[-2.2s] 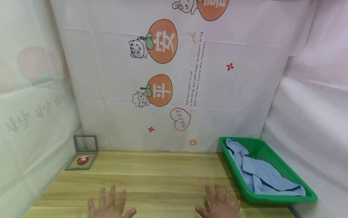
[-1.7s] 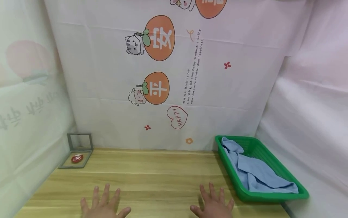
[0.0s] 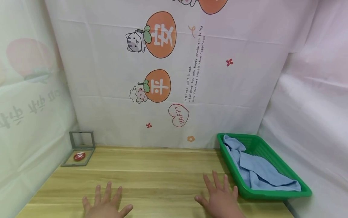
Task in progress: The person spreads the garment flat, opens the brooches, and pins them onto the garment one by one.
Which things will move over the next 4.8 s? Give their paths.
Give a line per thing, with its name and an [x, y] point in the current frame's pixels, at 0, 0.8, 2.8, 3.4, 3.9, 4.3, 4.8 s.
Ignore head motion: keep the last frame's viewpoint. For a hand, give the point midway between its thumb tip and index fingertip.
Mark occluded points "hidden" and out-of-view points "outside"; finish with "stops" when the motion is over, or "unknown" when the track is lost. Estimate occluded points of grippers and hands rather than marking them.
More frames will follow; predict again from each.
light blue button-up shirt: [257, 168] [257, 168] [236, 157] [236, 157] [238, 158] [240, 158] [243, 159]
right hand: [203, 185] [240, 150] [243, 162] [242, 164] unknown

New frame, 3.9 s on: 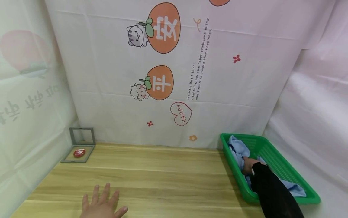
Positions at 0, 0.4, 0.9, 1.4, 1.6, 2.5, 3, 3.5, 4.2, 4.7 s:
light blue button-up shirt: [244, 162] [246, 163] [248, 164] [254, 163] [254, 160] [244, 129] [214, 132] [178, 157] [158, 183] [163, 181]
left hand: [126, 200] [125, 201] [125, 204] [124, 206] [124, 206] [124, 207] [123, 207] [122, 206] [126, 200] [145, 178]

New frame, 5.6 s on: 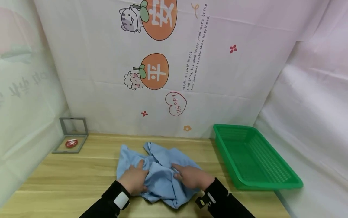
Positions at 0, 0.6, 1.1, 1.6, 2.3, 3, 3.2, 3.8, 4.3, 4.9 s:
light blue button-up shirt: [160, 174] [161, 170] [160, 169] [158, 170] [158, 164] [162, 161] [160, 166] [158, 168] [159, 174] [158, 167]
left hand: [152, 181] [150, 171] [143, 171] [143, 170] [145, 164] [152, 160] [147, 157] [140, 165] [141, 173] [132, 165]
right hand: [175, 174] [184, 179] [196, 157] [164, 189] [176, 165] [182, 152] [179, 167] [180, 172] [187, 175] [191, 160]

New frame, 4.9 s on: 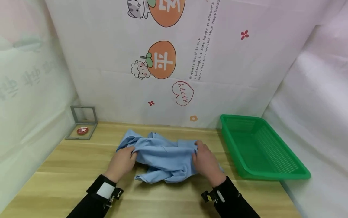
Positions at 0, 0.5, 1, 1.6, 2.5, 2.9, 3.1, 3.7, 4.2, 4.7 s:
light blue button-up shirt: [164, 156] [162, 158] [171, 158] [171, 153] [167, 160] [165, 160] [162, 161] [162, 162] [169, 162] [162, 166]
left hand: [139, 154] [149, 148] [153, 154] [157, 157] [154, 156] [144, 152] [143, 149] stops
right hand: [197, 150] [168, 161] [160, 154] [158, 165] [184, 147] [185, 146] [185, 153] [188, 164] [165, 192] [166, 169]

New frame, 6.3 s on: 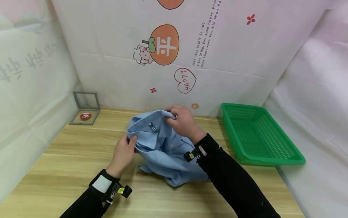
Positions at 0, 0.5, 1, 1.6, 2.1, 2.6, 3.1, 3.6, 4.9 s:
light blue button-up shirt: [166, 150] [169, 157] [170, 158] [171, 157] [170, 160] [168, 165] [159, 160] [156, 160] [155, 159]
left hand: [140, 137] [134, 132] [139, 133] [129, 143] [136, 129] [151, 139] [114, 133] [137, 156] [135, 157]
right hand: [173, 121] [176, 126] [188, 136] [197, 120] [177, 120] [166, 127] [193, 153] [213, 152] [188, 139]

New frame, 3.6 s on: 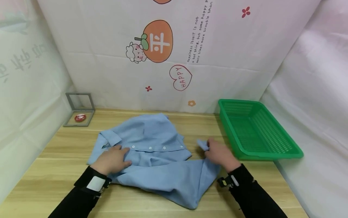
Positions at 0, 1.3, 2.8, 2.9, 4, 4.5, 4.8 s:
left hand: [133, 157] [132, 158] [133, 158] [133, 158] [132, 158] [128, 156] [124, 156]
right hand: [210, 150] [185, 137] [195, 133] [197, 131] [211, 123] [216, 123] [217, 116]

